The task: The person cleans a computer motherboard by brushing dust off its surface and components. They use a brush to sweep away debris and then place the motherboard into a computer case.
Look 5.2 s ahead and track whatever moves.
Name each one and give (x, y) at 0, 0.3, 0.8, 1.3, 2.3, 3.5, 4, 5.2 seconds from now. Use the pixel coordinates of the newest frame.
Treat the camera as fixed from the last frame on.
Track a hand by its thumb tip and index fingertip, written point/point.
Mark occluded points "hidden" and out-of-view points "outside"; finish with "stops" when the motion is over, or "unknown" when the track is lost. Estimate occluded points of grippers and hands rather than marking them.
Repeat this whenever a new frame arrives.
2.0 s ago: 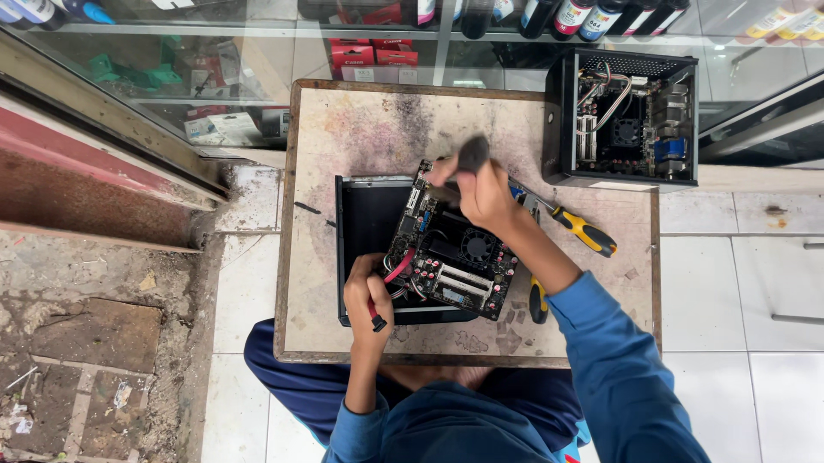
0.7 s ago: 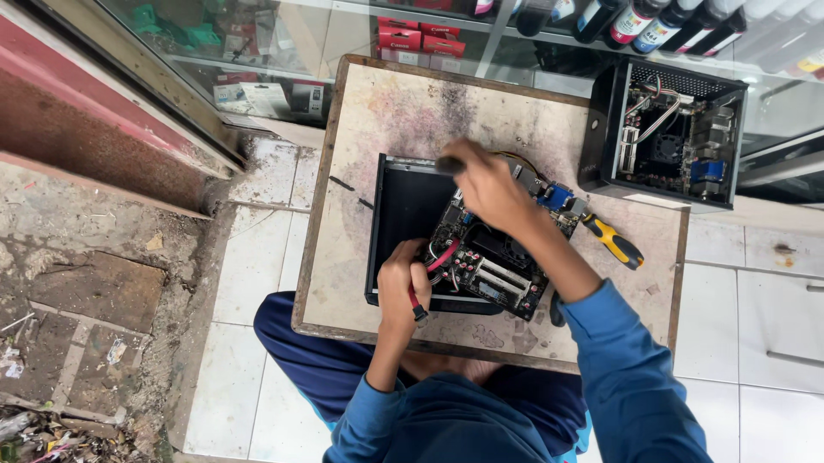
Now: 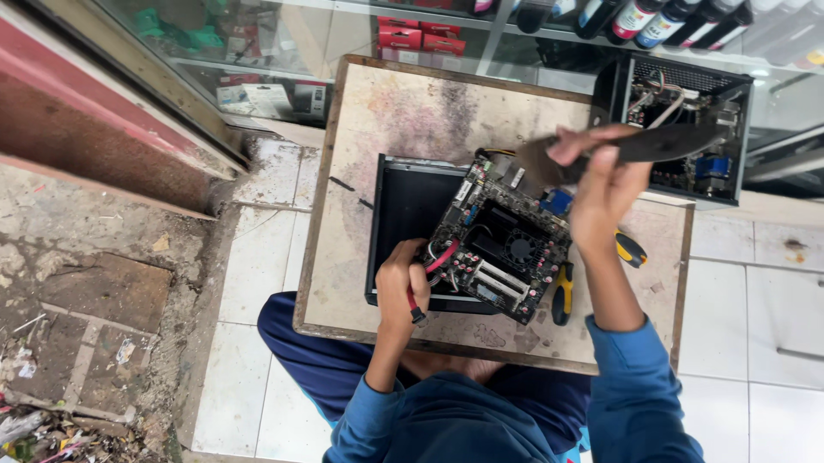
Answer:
black-handled paintbrush: (612, 148) (738, 211) (626, 301) (563, 357) (530, 307) (633, 303) (619, 275) (594, 317)
computer motherboard: (505, 238) (512, 236) (514, 236) (515, 233) (510, 233) (511, 233) (520, 232) (518, 242)
red SATA cable: (427, 271) (430, 269) (432, 268) (429, 267) (427, 266) (435, 270) (450, 263) (492, 207)
left hand: (414, 263)/(429, 246) (417, 265)/(430, 246) (416, 263)/(432, 251) (416, 259)/(430, 251) (415, 257)/(427, 251) (457, 290)/(436, 237) (454, 262)/(465, 242) (477, 230)/(473, 241)
right hand: (616, 149)/(595, 128) (748, 202)/(731, 196) (638, 308)/(632, 294) (548, 363)/(546, 357) (523, 319)/(500, 293) (630, 287)/(626, 279) (614, 278)/(644, 252) (511, 215)/(517, 196)

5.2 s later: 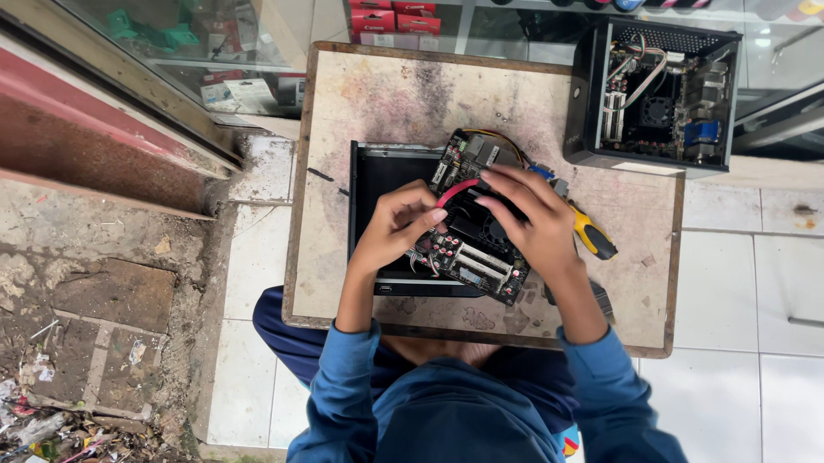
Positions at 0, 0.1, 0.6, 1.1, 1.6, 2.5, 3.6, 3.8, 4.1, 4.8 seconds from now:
red SATA cable: (457, 188) (451, 181) (428, 185) (422, 186) (430, 186) (435, 167) (450, 174) (453, 179) (460, 184) (444, 181)
left hand: (444, 213)/(442, 223) (442, 205)/(440, 219) (411, 165)/(421, 167) (420, 184)/(431, 167) (430, 188)/(434, 170) (430, 189)/(432, 176) (427, 190)/(431, 174) (427, 189)/(429, 172) (441, 186)/(434, 170) (444, 191)/(430, 170)
right hand: (478, 195)/(479, 174) (471, 181)/(463, 177) (453, 168)/(450, 151) (444, 164)/(440, 156) (453, 180)/(451, 171) (453, 149)/(452, 140) (488, 171)/(484, 162) (493, 185)/(486, 171) (495, 196)/(492, 185) (499, 195)/(495, 180)

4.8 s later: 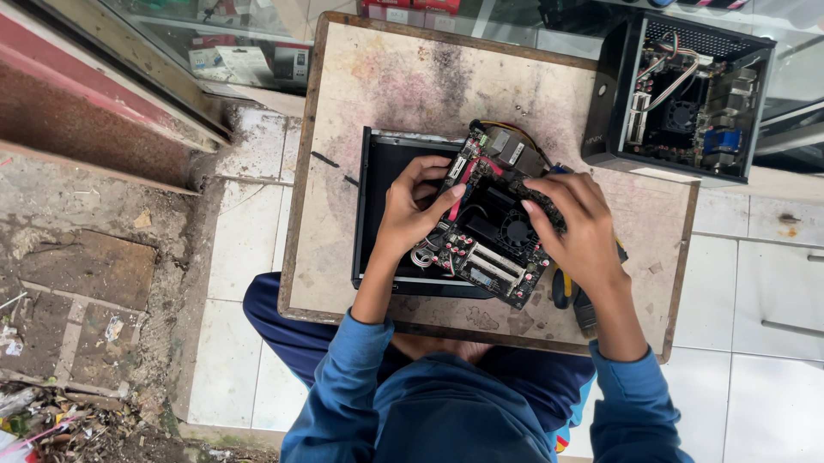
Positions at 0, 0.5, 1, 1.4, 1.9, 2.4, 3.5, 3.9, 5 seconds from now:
computer motherboard: (502, 217) (500, 217) (502, 214) (500, 216) (481, 216) (460, 213) (449, 221) (448, 224) (461, 221)
open black computer case: (421, 212) (421, 212) (421, 212) (421, 212) (428, 222) (432, 224) (433, 224) stops
red SATA cable: (466, 177) (464, 179) (466, 174) (462, 177) (425, 187) (381, 195) (374, 200) (371, 204) (392, 192)
left hand: (464, 189)/(448, 165) (416, 263)/(401, 237) (410, 244)/(402, 226) (390, 249)/(392, 226) (377, 304)/(364, 279) (356, 283)/(354, 275) (396, 277)/(396, 276) (393, 281)/(394, 279) (397, 296)/(403, 291)
right hand: (528, 199)/(525, 182) (533, 281)/(526, 279) (542, 265)/(552, 252) (550, 249)/(558, 242) (546, 225)/(539, 212) (516, 240)/(521, 224) (487, 266)/(504, 240) (475, 273)/(505, 252) (512, 230)/(517, 230)

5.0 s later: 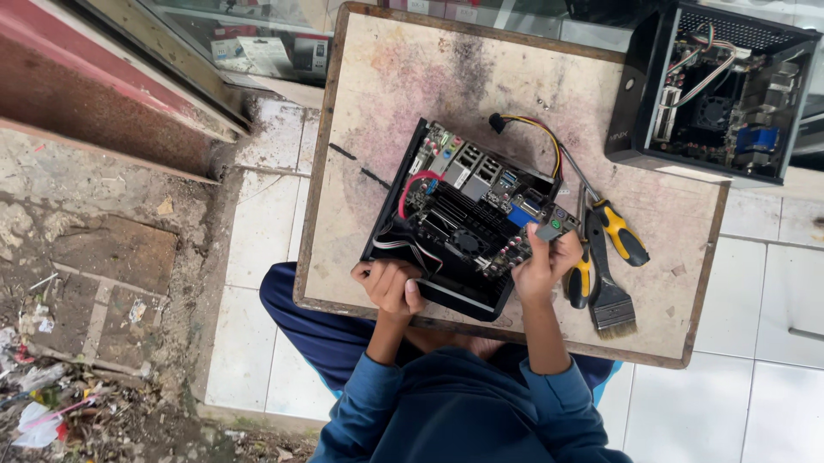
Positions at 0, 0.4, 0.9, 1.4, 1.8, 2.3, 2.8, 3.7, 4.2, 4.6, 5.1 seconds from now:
computer motherboard: (479, 213) (472, 216) (466, 212) (463, 211) (461, 211) (466, 209) (458, 203) stops
left hand: (412, 287)/(419, 282) (411, 286)/(421, 283) (413, 286)/(419, 282) (416, 283)/(420, 282) (414, 284)/(420, 282) (416, 289)/(418, 274) (363, 292)/(354, 250) (366, 288)/(363, 251) (365, 284)/(360, 251) (365, 274)/(358, 250) (372, 261)/(356, 248)
right hand: (531, 225)/(536, 225) (516, 218)/(547, 182) (513, 199)/(516, 176) (507, 189)/(509, 158) (485, 182)/(498, 161) (486, 174)/(497, 153) (494, 172)/(511, 149) (486, 182)/(492, 160) (491, 183)/(497, 161) (489, 179)/(497, 166) (490, 175)/(505, 159)

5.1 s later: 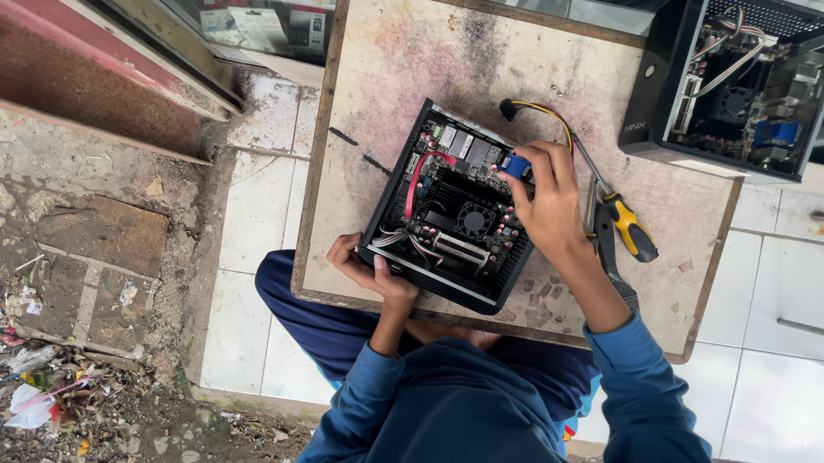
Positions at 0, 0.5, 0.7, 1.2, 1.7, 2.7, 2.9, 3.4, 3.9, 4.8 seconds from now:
computer motherboard: (465, 202) (465, 201) (469, 212) (479, 241) (480, 240) (505, 227) (502, 233) (512, 242) (483, 245) (474, 236)
open black computer case: (457, 208) (457, 208) (462, 219) (477, 251) (480, 251) (504, 239) (501, 245) (507, 253) (481, 260) (473, 249)
red SATA cable: (418, 170) (421, 169) (422, 181) (423, 233) (422, 233) (429, 269) (429, 276) (425, 251) (422, 232) (420, 243)
left hand: (374, 259)/(358, 244) (379, 257)/(363, 225) (383, 273)/(369, 244) (378, 260)/(361, 248) (414, 184)/(420, 169) (431, 233)/(436, 239) (426, 244)/(428, 252) (424, 252)/(428, 266) (414, 172)/(420, 169) (430, 196)/(421, 177)
right hand: (500, 169)/(517, 153) (504, 168)/(518, 143) (500, 171)/(511, 146) (532, 183)/(536, 153) (542, 174)/(536, 160) (612, 217)/(601, 230) (609, 229)/(601, 241) (611, 239)/(602, 252) (562, 167)/(555, 165) (516, 206)/(537, 178)

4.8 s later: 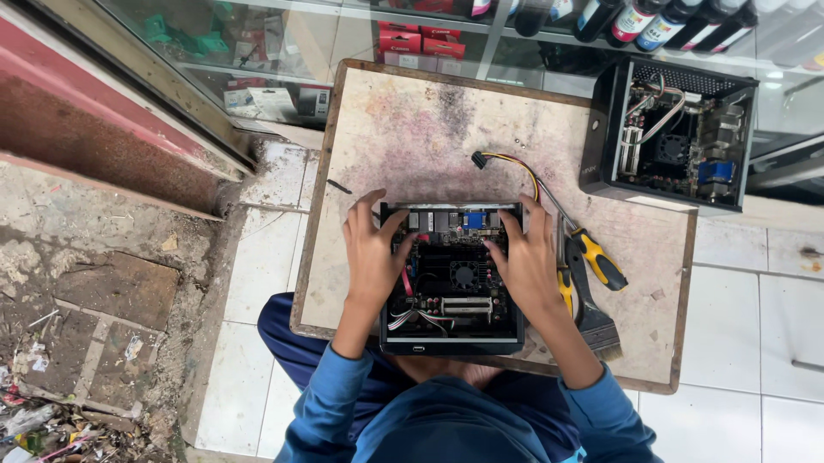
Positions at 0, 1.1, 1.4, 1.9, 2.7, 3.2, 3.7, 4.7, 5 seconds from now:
left hand: (412, 233)/(403, 217) (424, 238)/(403, 194) (422, 231)/(413, 201) (419, 231)/(421, 204) (421, 227)/(416, 203) (422, 230)/(411, 203) (421, 235)/(411, 209) (425, 234)/(427, 202) (425, 236)/(428, 204)
right hand: (488, 241)/(503, 216) (490, 227)/(496, 207) (486, 225)/(494, 202) (484, 222)/(482, 204) (484, 221)/(488, 205) (483, 222)/(489, 199) (486, 225)/(487, 203) (481, 222)/(475, 204) (478, 232)/(472, 190)

